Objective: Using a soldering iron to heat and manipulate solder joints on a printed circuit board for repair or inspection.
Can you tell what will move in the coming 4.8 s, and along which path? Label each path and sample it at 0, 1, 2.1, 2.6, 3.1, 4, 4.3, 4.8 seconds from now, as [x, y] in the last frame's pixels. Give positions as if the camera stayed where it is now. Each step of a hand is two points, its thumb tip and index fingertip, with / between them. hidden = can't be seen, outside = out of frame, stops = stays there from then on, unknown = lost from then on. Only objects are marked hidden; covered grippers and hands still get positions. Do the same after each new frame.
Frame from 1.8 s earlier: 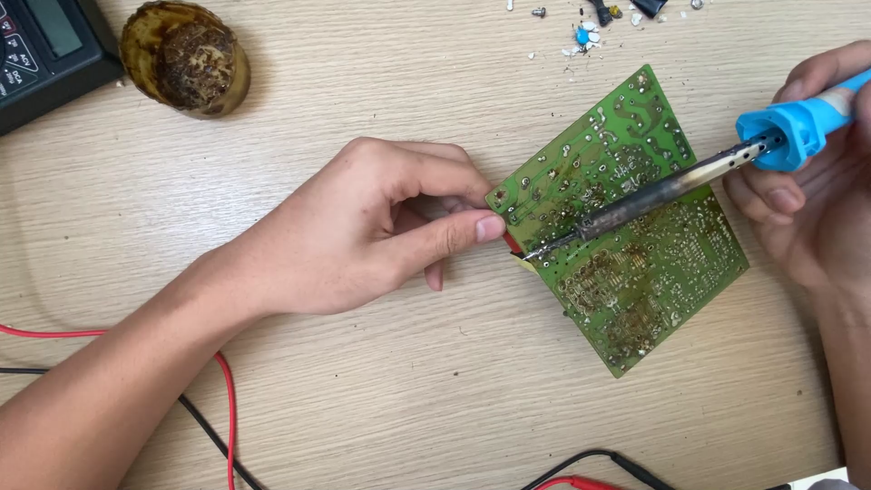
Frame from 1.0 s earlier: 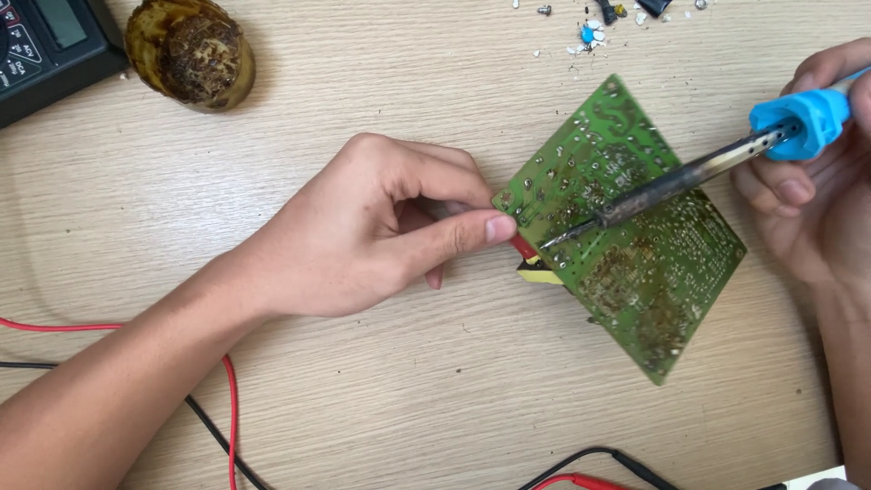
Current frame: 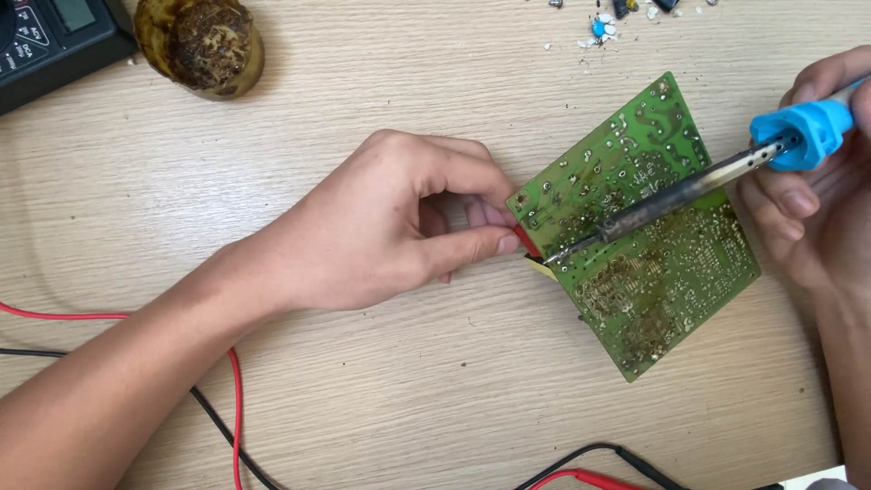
left hand: [522, 247]/[523, 243] [520, 256]/[559, 163] [524, 265]/[518, 259] [527, 258]/[529, 263] [525, 261]/[530, 263] [524, 263]/[519, 274] [521, 264]/[525, 273] [517, 272]/[537, 263]
right hand: [862, 88]/[810, 109] outside/[819, 104] outside/[811, 100] outside/[815, 98] outside/[804, 102] [869, 98]/[799, 107] [867, 91]/[800, 99] outside/[800, 104]

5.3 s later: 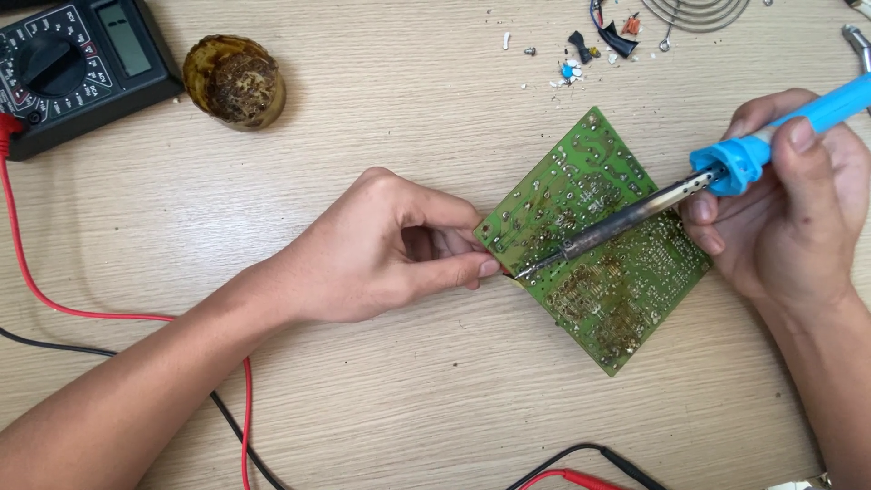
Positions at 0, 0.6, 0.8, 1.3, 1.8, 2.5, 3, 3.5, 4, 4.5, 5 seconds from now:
green circuit board: [596, 242] [591, 221] [591, 221] [597, 222] [598, 218] [607, 220] [605, 222] [606, 222] [601, 231] [594, 236] [594, 249]
blue soldering iron: [719, 171] [734, 177] [733, 177] [738, 168] [736, 181] [737, 178] [728, 180] [726, 179] [724, 181] [719, 194] [721, 203]
left hand: [497, 276]/[505, 275] [497, 275]/[503, 269] [500, 275]/[499, 277] [494, 276]/[501, 271] [497, 274]/[494, 278] [506, 277]/[500, 284] [507, 278]/[502, 279] [489, 248]/[490, 287] [498, 293]/[520, 166] [510, 307]/[563, 67] [521, 329]/[574, 101]
right hand: [793, 124]/[743, 135] [806, 128]/[768, 143] [805, 132]/[767, 143] [804, 122]/[760, 137] [798, 147]/[752, 153] [808, 135]/[760, 148] [800, 138]/[748, 151] [799, 137]/[752, 146] [792, 140]/[746, 150] [787, 153]/[739, 165] [786, 159]/[735, 170]

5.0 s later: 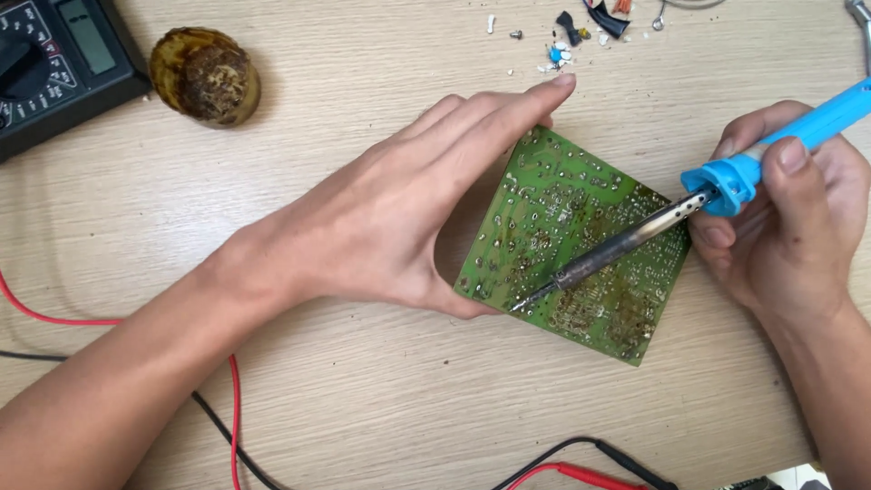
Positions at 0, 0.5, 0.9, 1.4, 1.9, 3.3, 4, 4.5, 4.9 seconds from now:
green circuit board: [577, 246] [585, 252] [587, 253] [579, 251] [576, 246] [574, 245] [576, 243] [584, 242] [598, 260]
blue soldering iron: [713, 192] [721, 196] [720, 196] [719, 195] [717, 191] [714, 191] [726, 184] [712, 158] [701, 144]
left hand: [507, 328]/[553, 89] [528, 322]/[549, 123] [505, 320]/[549, 127] [484, 349]/[487, 117] [478, 323]/[448, 335] [476, 318]/[443, 327] [459, 306]/[475, 319] [472, 301]/[432, 318] [477, 275]/[471, 304]
right hand: [780, 145]/[728, 157] [788, 147]/[730, 163] [792, 148]/[733, 162] [785, 145]/[734, 158] [786, 141]/[732, 155] [778, 142]/[729, 154] [801, 130]/[748, 144] [785, 108]/[733, 121] [775, 89]/[718, 105]

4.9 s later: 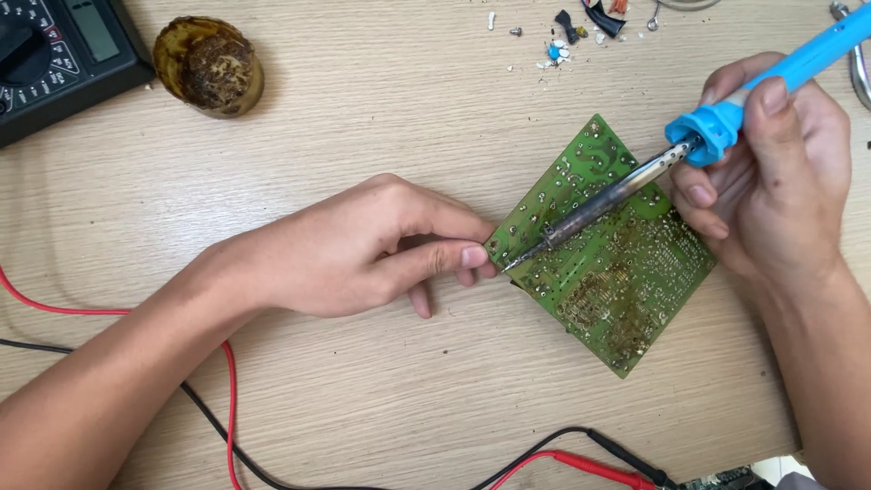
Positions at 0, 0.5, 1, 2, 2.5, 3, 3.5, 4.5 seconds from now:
green circuit board: [603, 248] [604, 260] [602, 258] [601, 263] stops
blue soldering iron: [700, 139] [698, 145] [699, 139] [696, 148] [706, 144] [696, 153] [694, 159] [701, 159]
left hand: [486, 262]/[478, 292] [479, 256]/[496, 265] [478, 249]/[503, 263] [482, 249]/[491, 273] [482, 254]/[485, 280] [481, 256]/[487, 282] [482, 228]/[500, 237] [477, 217]/[506, 225]
right hand: [770, 86]/[715, 102] [779, 97]/[730, 109] [754, 101]/[734, 103] [770, 100]/[723, 116] [790, 94]/[730, 109] [771, 110]/[720, 122] [768, 115]/[717, 126] [773, 115]/[725, 124]

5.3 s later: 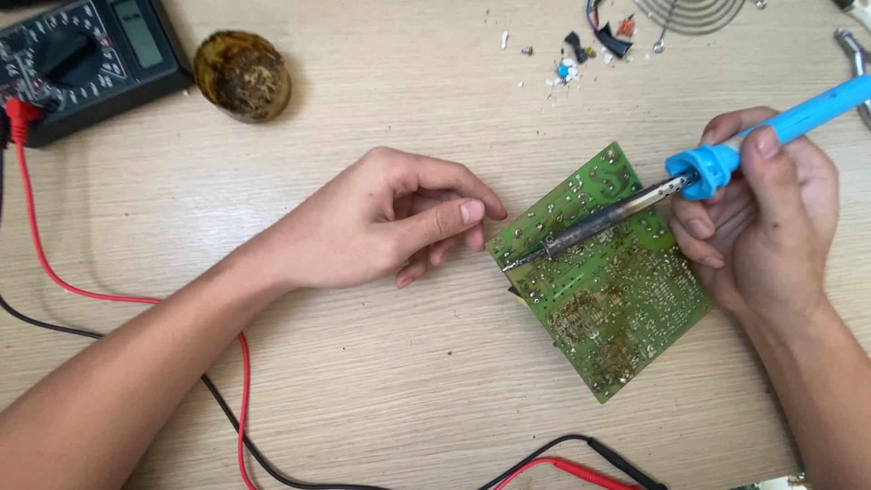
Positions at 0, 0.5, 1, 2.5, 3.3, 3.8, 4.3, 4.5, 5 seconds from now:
blue soldering iron: [697, 176] [697, 174] [692, 169] [690, 153] [688, 153] [681, 152] [692, 150] stops
left hand: [484, 214]/[510, 225] [486, 215]/[509, 227] [490, 124]/[508, 149] outside/[802, 108] outside/[810, 112] outside/[795, 108] outside/[817, 106] outside/[814, 103] outside/[799, 93]

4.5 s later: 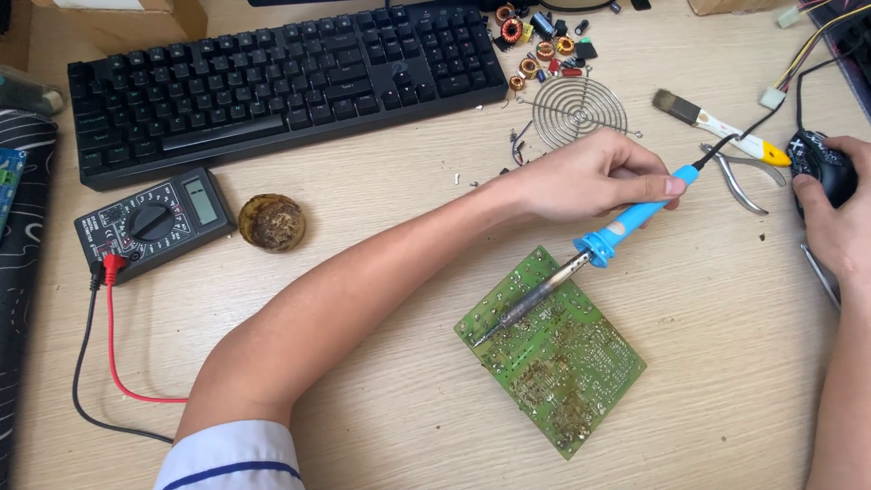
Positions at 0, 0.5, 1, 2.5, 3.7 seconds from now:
left hand: [683, 189]/[663, 217] [680, 187]/[650, 213] [677, 191]/[651, 216] [668, 188]/[639, 213] [677, 169]/[653, 202]
right hand: [805, 179]/[823, 145] [805, 185]/[824, 150] [804, 193]/[826, 163] [803, 186]/[822, 152] [801, 184]/[823, 151]

